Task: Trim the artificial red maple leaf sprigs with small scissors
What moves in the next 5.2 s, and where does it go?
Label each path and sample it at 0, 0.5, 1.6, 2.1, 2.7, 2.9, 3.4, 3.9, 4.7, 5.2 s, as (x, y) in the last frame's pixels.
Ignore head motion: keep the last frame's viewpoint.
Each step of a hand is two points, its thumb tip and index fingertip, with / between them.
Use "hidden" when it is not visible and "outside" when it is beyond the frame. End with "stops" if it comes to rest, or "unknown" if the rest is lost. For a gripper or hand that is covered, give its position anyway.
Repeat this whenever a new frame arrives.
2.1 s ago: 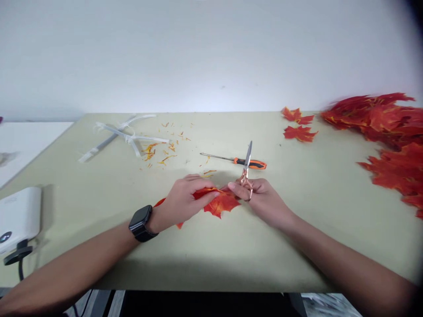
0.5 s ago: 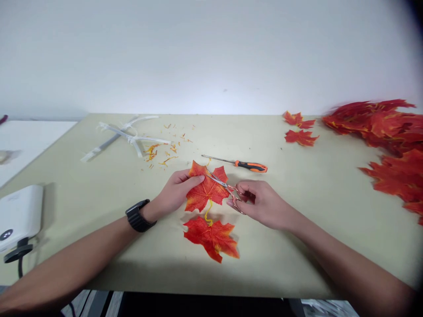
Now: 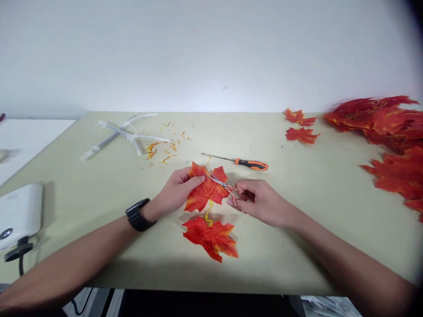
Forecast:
red two-leaf maple sprig: (210, 210) (206, 212) (212, 215) (212, 216) (213, 217) (214, 217) (217, 217) (219, 217) stops
right hand: (228, 198)/(252, 199) (228, 200)/(251, 199) (230, 201)/(249, 203) (229, 202)/(248, 205) (230, 203)/(249, 206) (230, 203)/(249, 206) (230, 204)/(248, 207) stops

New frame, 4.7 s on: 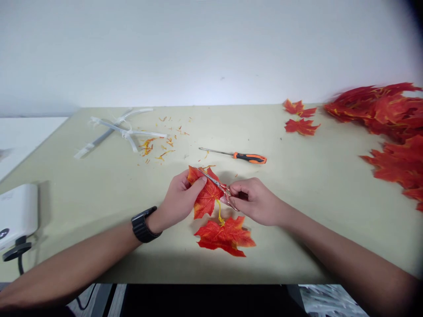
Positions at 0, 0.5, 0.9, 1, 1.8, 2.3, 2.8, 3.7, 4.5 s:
right hand: (224, 199)/(245, 203) (225, 199)/(245, 203) (225, 200)/(245, 202) (225, 200)/(246, 203) (227, 201)/(246, 203) (227, 200)/(244, 203) (226, 200)/(242, 203) (227, 202)/(238, 206) (226, 200)/(236, 208)

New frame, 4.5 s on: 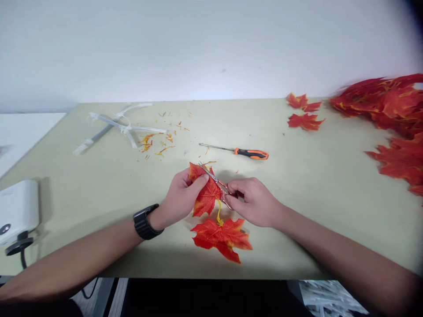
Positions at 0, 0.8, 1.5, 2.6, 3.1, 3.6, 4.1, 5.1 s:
small rose-gold scissors: (218, 182) (218, 182) (218, 181) (225, 173) (223, 175) (221, 177) stops
red two-leaf maple sprig: (218, 213) (213, 214) (209, 218) (196, 199) (190, 202) (190, 206) (192, 206) (198, 212)
left hand: (211, 175)/(210, 181) (208, 172)/(208, 180) (211, 173)/(209, 183) (205, 161)/(204, 168) (205, 164)/(205, 169) (206, 168)/(208, 173) (209, 170)/(209, 174) (208, 169)/(211, 174)
right hand: (226, 197)/(237, 205) (227, 198)/(234, 206) (226, 194)/(236, 204) (227, 187)/(244, 195) (224, 187)/(244, 196) (225, 190)/(242, 198) (227, 191)/(244, 198) (229, 191)/(242, 199)

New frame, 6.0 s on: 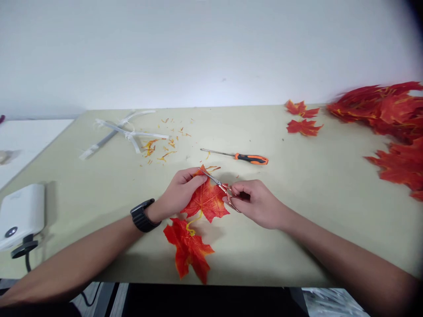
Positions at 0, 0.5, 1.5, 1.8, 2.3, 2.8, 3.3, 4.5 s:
small rose-gold scissors: (222, 186) (222, 186) (221, 186) (221, 187) (221, 186) (221, 187) (220, 187) (236, 171)
red two-leaf maple sprig: (195, 218) (196, 219) (196, 221) (198, 222) (202, 224) (203, 225) (204, 226) (199, 214)
right hand: (230, 199)/(244, 204) (227, 198)/(243, 205) (227, 200)/(245, 205) (225, 199)/(244, 206) (223, 200)/(241, 208) (222, 199)/(241, 208) (221, 199)/(240, 208) (231, 178)/(248, 191)

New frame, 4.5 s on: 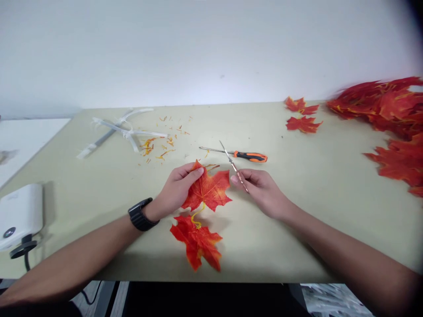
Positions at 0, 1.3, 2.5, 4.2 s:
small rose-gold scissors: (235, 168) (250, 155) (247, 167) hidden
red two-leaf maple sprig: (198, 212) (193, 182) (230, 188) outside
left hand: (206, 168)/(203, 179) (181, 146)/(178, 151) (198, 159)/(198, 155) (208, 189)/(220, 177)
right hand: (230, 176)/(247, 188) (243, 167)/(236, 176) (244, 183)/(240, 199) unknown

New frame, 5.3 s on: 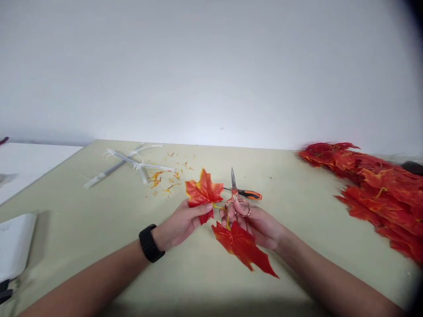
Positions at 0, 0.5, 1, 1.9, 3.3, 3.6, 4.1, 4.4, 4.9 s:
small rose-gold scissors: (235, 193) (242, 193) (241, 195) (245, 196) (245, 190) (223, 204) (220, 206) (220, 208) (221, 211)
red two-leaf maple sprig with yellow edges: (225, 216) (223, 236) (206, 238) (222, 249) (200, 231) (201, 234) (202, 237) (200, 238) (198, 242)
left hand: (216, 205)/(220, 205) (220, 222)/(214, 221) (209, 225)/(203, 222) (230, 221)/(228, 208) (207, 199)/(207, 202) (207, 198)/(207, 205) (207, 198)/(206, 204) (208, 198)/(207, 205) (208, 200)/(208, 207)
right hand: (234, 200)/(231, 219) (232, 199)/(228, 208) (228, 205)/(224, 212) (229, 201)/(224, 208) (241, 199)/(252, 211) (225, 217)/(244, 219) (224, 219)/(242, 220) stops

